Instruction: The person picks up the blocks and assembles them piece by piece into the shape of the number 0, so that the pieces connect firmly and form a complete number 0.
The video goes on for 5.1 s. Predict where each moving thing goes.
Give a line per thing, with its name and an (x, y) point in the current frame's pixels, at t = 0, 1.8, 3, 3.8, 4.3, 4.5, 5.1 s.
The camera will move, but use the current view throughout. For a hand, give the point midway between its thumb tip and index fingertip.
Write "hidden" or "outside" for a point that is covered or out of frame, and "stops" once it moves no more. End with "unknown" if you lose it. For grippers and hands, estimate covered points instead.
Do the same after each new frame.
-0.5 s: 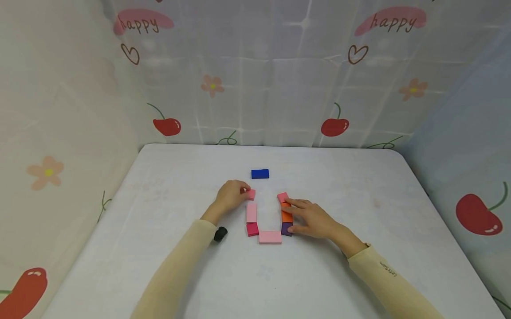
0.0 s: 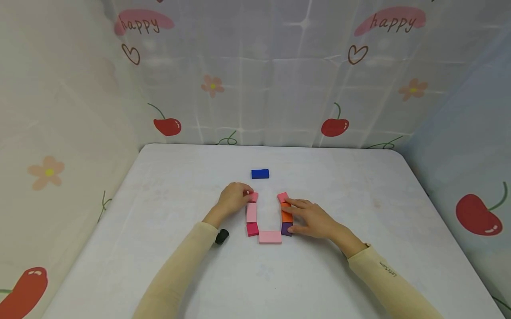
left hand: (256, 194) (257, 216) stops

